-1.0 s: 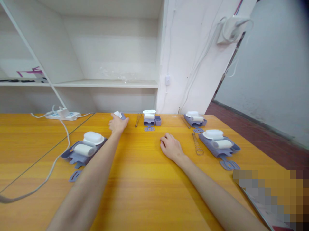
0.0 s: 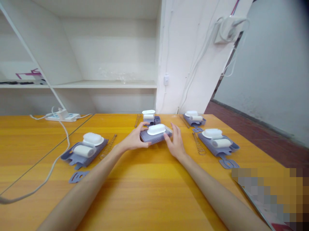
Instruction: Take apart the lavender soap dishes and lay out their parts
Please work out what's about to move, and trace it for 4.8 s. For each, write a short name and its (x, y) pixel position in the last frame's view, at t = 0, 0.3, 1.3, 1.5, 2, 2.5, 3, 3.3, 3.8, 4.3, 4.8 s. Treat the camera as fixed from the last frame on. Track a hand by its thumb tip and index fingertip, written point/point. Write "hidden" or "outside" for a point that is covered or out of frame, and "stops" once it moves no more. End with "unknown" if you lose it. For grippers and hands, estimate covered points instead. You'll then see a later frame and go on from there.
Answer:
lavender soap dish body: (156, 135) (155, 143) (155, 143) (155, 144) (154, 144) (149, 138) (151, 143) (151, 143) (149, 140) (146, 135) (147, 135)
white oval brush: (156, 130) (155, 137) (153, 138) (153, 139) (152, 139) (147, 134) (150, 139) (149, 139) (147, 136) (143, 132) (145, 133)
white foam roller: hidden hidden hidden hidden (165, 145) (162, 135) (165, 142) (164, 141) (166, 140) (167, 137) (164, 140)
clear plastic end cap: hidden hidden hidden hidden (167, 145) (169, 138) hidden hidden hidden (163, 144) (163, 144)
left hand: (150, 144)/(150, 126) (148, 151)/(152, 131) (155, 151)/(150, 130) (155, 152)/(150, 130) (153, 152)/(148, 130) (150, 145)/(141, 127) (151, 150)/(145, 132) (150, 151)/(145, 132) (149, 148)/(142, 130) (147, 143)/(138, 128) (148, 143)/(139, 128)
right hand: (165, 134)/(171, 124) (164, 136)/(163, 132) (157, 150)/(158, 136) (156, 152)/(159, 135) (159, 158)/(157, 138) (163, 143)/(166, 136) (158, 150)/(161, 131) (157, 150)/(159, 132) (160, 147)/(163, 130) (165, 138)/(166, 132) (161, 143)/(162, 139)

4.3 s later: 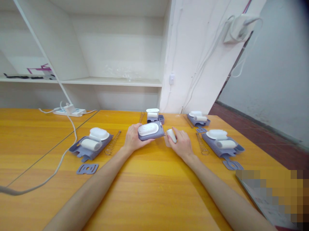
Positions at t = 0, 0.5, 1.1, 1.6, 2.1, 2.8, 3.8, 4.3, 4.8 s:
lavender soap dish body: (151, 132) (152, 133) (155, 141) (155, 142) (158, 141) (158, 141) (158, 139) (156, 134) (156, 133)
white oval brush: (148, 129) (150, 130) (153, 136) (155, 141) (154, 139) (153, 137) (152, 139) (154, 137) (152, 136)
left hand: (152, 140)/(143, 125) (153, 141)/(145, 125) (154, 148)/(150, 129) (160, 149)/(158, 135) (159, 141)/(154, 131) (158, 139)/(152, 130) (159, 142)/(153, 134) (157, 141)/(154, 132) (157, 139)/(148, 130)
right hand: (169, 136)/(171, 130) (166, 141)/(166, 137) (162, 148)/(164, 130) (160, 150)/(160, 134) (159, 150)/(159, 134) (158, 149)/(160, 133) (160, 148)/(160, 133) (163, 144)/(161, 132) (164, 143)/(160, 132)

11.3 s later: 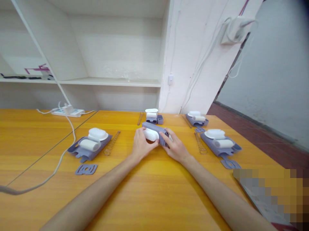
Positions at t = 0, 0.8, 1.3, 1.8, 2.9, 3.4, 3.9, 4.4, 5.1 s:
left hand: (157, 140)/(147, 130) (157, 141)/(148, 129) (157, 139)/(147, 130) (156, 140)/(147, 130) (156, 139)/(146, 131) (157, 140)/(148, 130) (157, 140)/(147, 129) (156, 142)/(155, 132) (151, 142)/(156, 134)

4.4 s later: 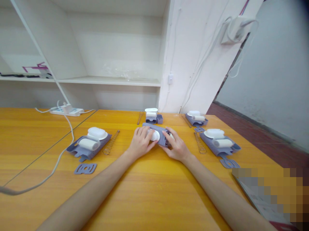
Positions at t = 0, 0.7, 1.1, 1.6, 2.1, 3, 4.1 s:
left hand: (155, 141)/(155, 131) (150, 141)/(155, 134) (150, 141)/(154, 135) (150, 141)/(154, 134) (150, 139)/(153, 134) (157, 140)/(153, 129) (155, 139)/(149, 128)
right hand: (164, 145)/(164, 132) (168, 145)/(160, 136) (167, 145)/(159, 136) (166, 144)/(158, 136) (167, 144)/(159, 136) (166, 144)/(161, 135) (163, 145)/(158, 137)

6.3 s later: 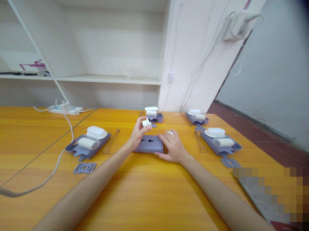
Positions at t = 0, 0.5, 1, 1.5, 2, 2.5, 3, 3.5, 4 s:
white oval brush: (146, 123) (159, 134) (163, 135) (174, 130) (184, 130) (177, 136) stops
left hand: (149, 125)/(148, 119) (155, 127)/(164, 132) (161, 130)/(164, 137) (153, 150)/(151, 142) (152, 146)/(151, 138) (152, 146)/(151, 138) (152, 146)/(151, 139) (152, 147)/(151, 139) (152, 145)/(145, 133)
right hand: (157, 154)/(158, 136) (162, 144)/(163, 132) (165, 143)/(165, 131) (174, 135)/(176, 123) (183, 129)/(187, 125) (178, 132)/(178, 130) (179, 132)/(178, 133) (178, 131)/(178, 131) (178, 131)/(179, 130)

